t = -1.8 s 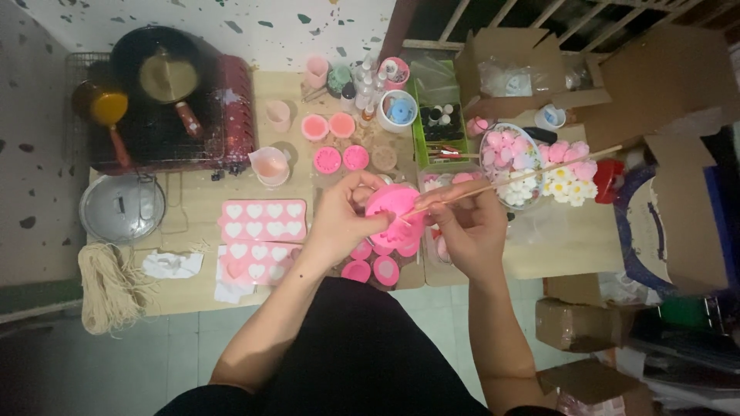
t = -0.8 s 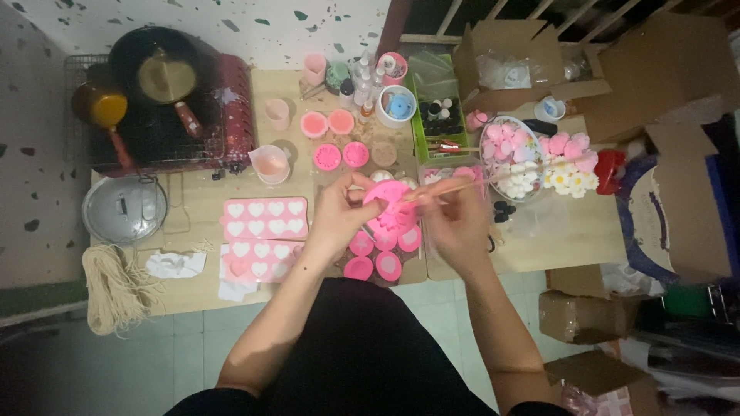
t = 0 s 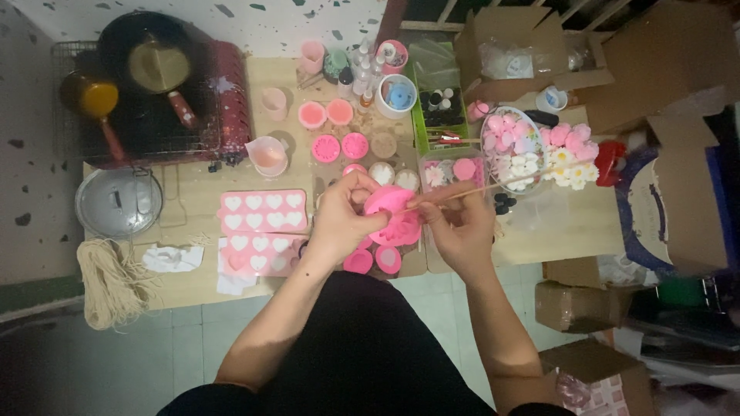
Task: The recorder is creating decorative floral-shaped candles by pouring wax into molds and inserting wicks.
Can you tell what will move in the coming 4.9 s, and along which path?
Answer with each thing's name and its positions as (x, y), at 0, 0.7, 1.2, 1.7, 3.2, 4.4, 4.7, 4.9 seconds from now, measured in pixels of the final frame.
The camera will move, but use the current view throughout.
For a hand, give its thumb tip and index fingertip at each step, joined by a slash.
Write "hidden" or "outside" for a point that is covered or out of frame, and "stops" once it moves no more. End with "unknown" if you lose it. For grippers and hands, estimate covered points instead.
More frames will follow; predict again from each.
round pink silicone mold: (392, 215) (391, 199) (386, 200) (370, 194) (321, 180) (323, 170) stops
long wooden skewer: (480, 190) (492, 186) (430, 173) (396, 165) (391, 224) hidden hidden hidden
small metal spoon: hidden hidden hidden (329, 183) hidden (274, 162) (258, 158) (256, 155)
left hand: (387, 214)/(381, 197) (378, 194)/(371, 183) (373, 196)/(367, 188) (357, 198)/(354, 193) (312, 186)/(308, 191) (277, 192)/(281, 197) (251, 165)/(252, 170) (252, 173)/(254, 174)
right hand: (424, 204)/(432, 197) (451, 191)/(454, 186) (388, 202)/(392, 195) (381, 198)/(385, 194) (389, 250)/(395, 250) (443, 218)/(441, 216) (442, 215)/(450, 208) (399, 194)/(405, 190)

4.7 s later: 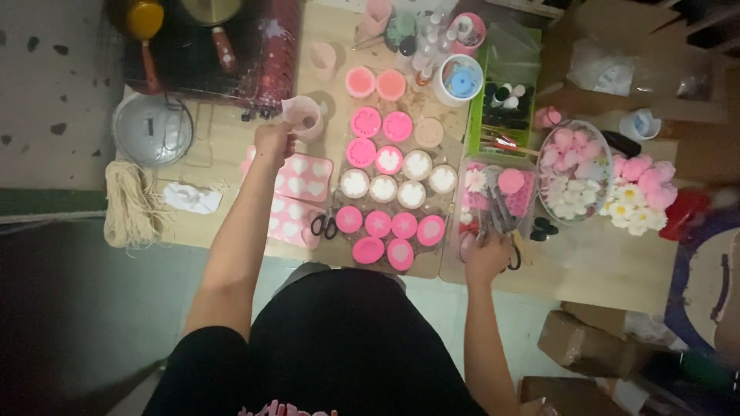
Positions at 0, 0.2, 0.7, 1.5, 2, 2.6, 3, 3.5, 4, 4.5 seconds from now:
round beige silicone mold: (417, 165) (417, 165) (418, 162) (387, 190) (383, 204) (376, 211) (381, 227) (376, 234) (373, 248) (383, 232)
white daisy candle: (417, 165) (417, 165) (417, 161) (383, 199) (376, 216) (367, 225) (373, 241) (367, 251) (364, 264) (374, 248)
left hand: (291, 127)/(292, 133) (290, 136)/(292, 139) (317, 208)/(317, 209) (385, 183)/(393, 175) (387, 204)/(399, 192) (382, 218)/(394, 205) (385, 236)/(396, 213) (383, 237)/(394, 221) (381, 255)/(394, 236) (392, 237)/(404, 218)
right hand: (474, 235)/(485, 230) (434, 200)/(442, 197) (400, 175)/(438, 156) (401, 201)/(401, 202) (402, 220)/(398, 215) (390, 231)/(390, 219) (396, 237)/(401, 222) (395, 251)/(398, 233) (390, 252)/(404, 242) (430, 225)/(410, 216)

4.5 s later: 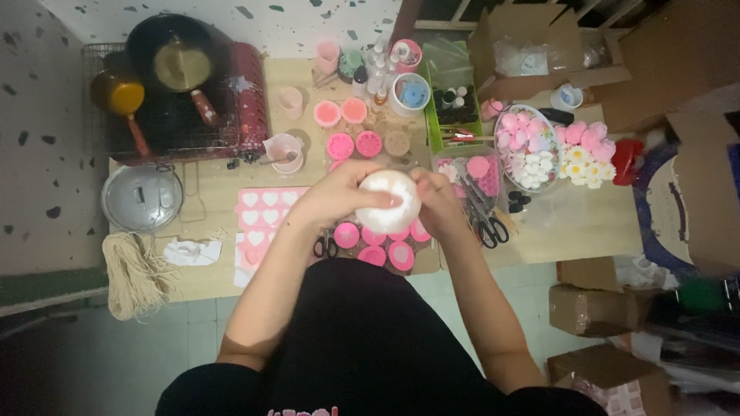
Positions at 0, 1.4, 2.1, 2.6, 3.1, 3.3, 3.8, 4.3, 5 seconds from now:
round beige silicone mold: (387, 201) (384, 179) (387, 168) (383, 189) (380, 181) (381, 180) (382, 181) (388, 194) (396, 190)
white daisy candle: (387, 201) (384, 179) (387, 170) (383, 190) (380, 182) (381, 181) (382, 183) (390, 197) (395, 194)
left hand: (395, 206)/(400, 191) (392, 177)/(395, 166) (387, 166)/(393, 162) (385, 190)/(396, 181) (383, 181)/(391, 167) (381, 179)/(391, 168) (380, 174)/(389, 173) (382, 189)/(393, 182) (387, 171)/(396, 176)
right hand: (422, 191)/(403, 195) (390, 195)/(392, 188) (401, 182)/(398, 185) (404, 194)/(398, 201) (398, 195)/(396, 192) (403, 194)/(397, 192) (394, 205)/(390, 203) (403, 222)/(396, 208) (379, 215)/(440, 174)

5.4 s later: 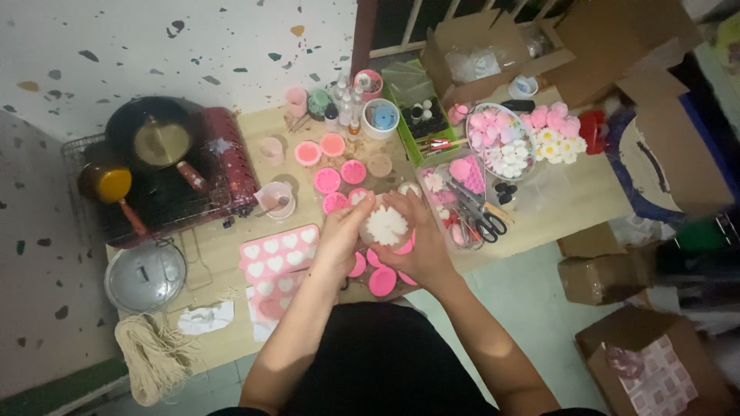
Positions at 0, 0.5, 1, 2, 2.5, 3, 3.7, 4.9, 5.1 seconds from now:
round beige silicone mold: (384, 221) (454, 194) (551, 169) (580, 171) (513, 192) (376, 283) (356, 315) (317, 352) (313, 355)
white daisy candle: (386, 225) (496, 188) (629, 150) outside (654, 137) (606, 163) (584, 138) stops
left hand: (369, 198)/(382, 205) (442, 207)/(443, 192) (539, 181)/(537, 170) (569, 179)/(563, 172) (503, 199)/(493, 193) (374, 292)/(364, 279) (353, 324)/(347, 306) (312, 367)/(315, 361) (307, 373)/(311, 366)
right hand: (375, 246)/(409, 191) (448, 225)/(493, 161) (551, 189)/(587, 130) (647, 130)/(629, 116) (598, 162)/(583, 160) (577, 180)/(573, 184) (605, 171)/(605, 167) (287, 268)/(284, 269) (256, 275)/(254, 276)

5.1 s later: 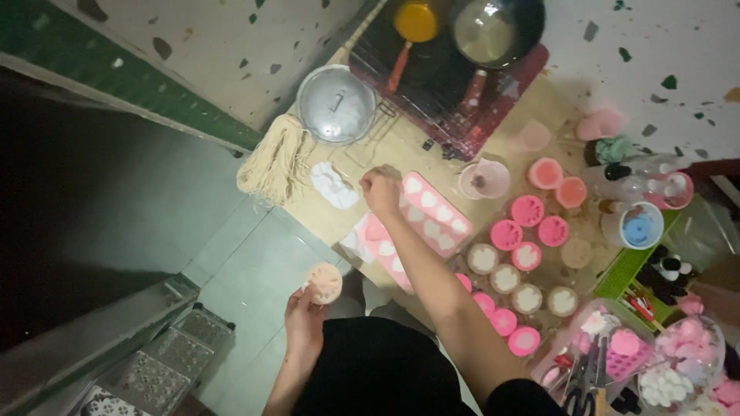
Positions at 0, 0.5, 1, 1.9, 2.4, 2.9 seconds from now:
round beige silicone mold: (323, 283) (323, 258) (456, 232) (512, 269) stops
short white wick: (365, 188) (366, 194) (462, 250) (516, 286) (510, 278) (514, 272)
left hand: (306, 288)/(311, 285) (306, 265)/(308, 258) (433, 238)/(434, 218) (498, 280)/(496, 243) (500, 273)/(491, 241) (502, 271)/(496, 242)
right hand: (365, 183)/(364, 182) (371, 180)/(369, 180) (472, 262)/(470, 254) (515, 292)/(585, 296) (508, 285)/(567, 301) (510, 280)/(548, 289)

